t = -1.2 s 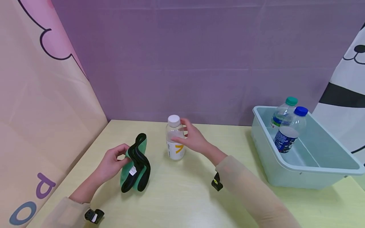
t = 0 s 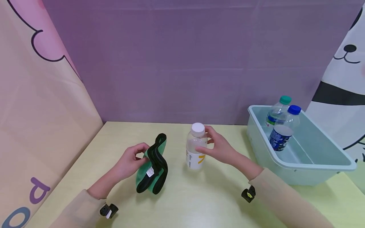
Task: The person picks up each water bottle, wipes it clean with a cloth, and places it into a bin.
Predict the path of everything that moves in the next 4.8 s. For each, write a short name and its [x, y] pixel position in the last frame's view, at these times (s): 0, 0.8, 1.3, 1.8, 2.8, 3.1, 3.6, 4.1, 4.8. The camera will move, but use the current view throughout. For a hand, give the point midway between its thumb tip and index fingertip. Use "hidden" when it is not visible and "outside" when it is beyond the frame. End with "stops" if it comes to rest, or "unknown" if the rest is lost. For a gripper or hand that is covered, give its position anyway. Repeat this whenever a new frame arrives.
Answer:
green cloth with black trim: [153, 167] [163, 169] [167, 168] [174, 165] [192, 167] [190, 173] [194, 162] [193, 164] [189, 174]
small white-capped bottle with white label: [196, 147] [210, 160] stops
left hand: [148, 155] [158, 158] [160, 157] [168, 154] [187, 155] [186, 161] [188, 150] [188, 153] [186, 162]
right hand: [192, 138] [205, 151] [206, 152] stops

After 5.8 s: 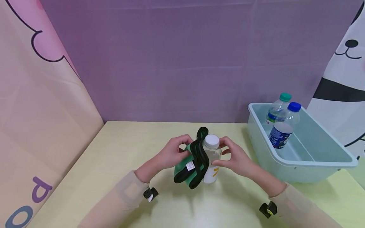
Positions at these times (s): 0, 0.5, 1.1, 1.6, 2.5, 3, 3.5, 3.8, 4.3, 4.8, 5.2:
green cloth with black trim: [193, 161] [188, 173] [194, 160] [194, 160] [191, 170] [195, 158] [192, 165] [189, 173] [190, 170] [194, 158] [194, 159]
left hand: [188, 150] [185, 162] [188, 149] [189, 149] [186, 158] [189, 146] [187, 154] [186, 162] [186, 158] [189, 147] [189, 148]

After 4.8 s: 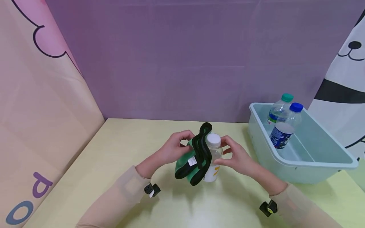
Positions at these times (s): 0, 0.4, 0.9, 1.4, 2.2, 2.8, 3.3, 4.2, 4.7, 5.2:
green cloth with black trim: [195, 157] [195, 158] [191, 168] [191, 168] [187, 158] [176, 159] [174, 159] [172, 159] [185, 155] [193, 159]
left hand: [190, 145] [190, 146] [187, 158] [187, 156] [181, 147] [170, 149] [168, 149] [166, 148] [179, 144] [189, 148]

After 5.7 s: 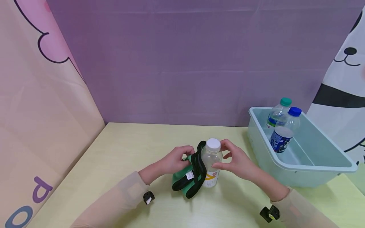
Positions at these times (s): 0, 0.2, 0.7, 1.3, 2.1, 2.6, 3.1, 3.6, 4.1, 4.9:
green cloth with black trim: [191, 172] [189, 176] [194, 163] [193, 163] [190, 175] [195, 161] [195, 161] [192, 174] [192, 171] [194, 163]
left hand: [187, 161] [186, 164] [189, 151] [189, 152] [186, 163] [190, 149] [190, 150] [186, 162] [187, 160] [189, 152]

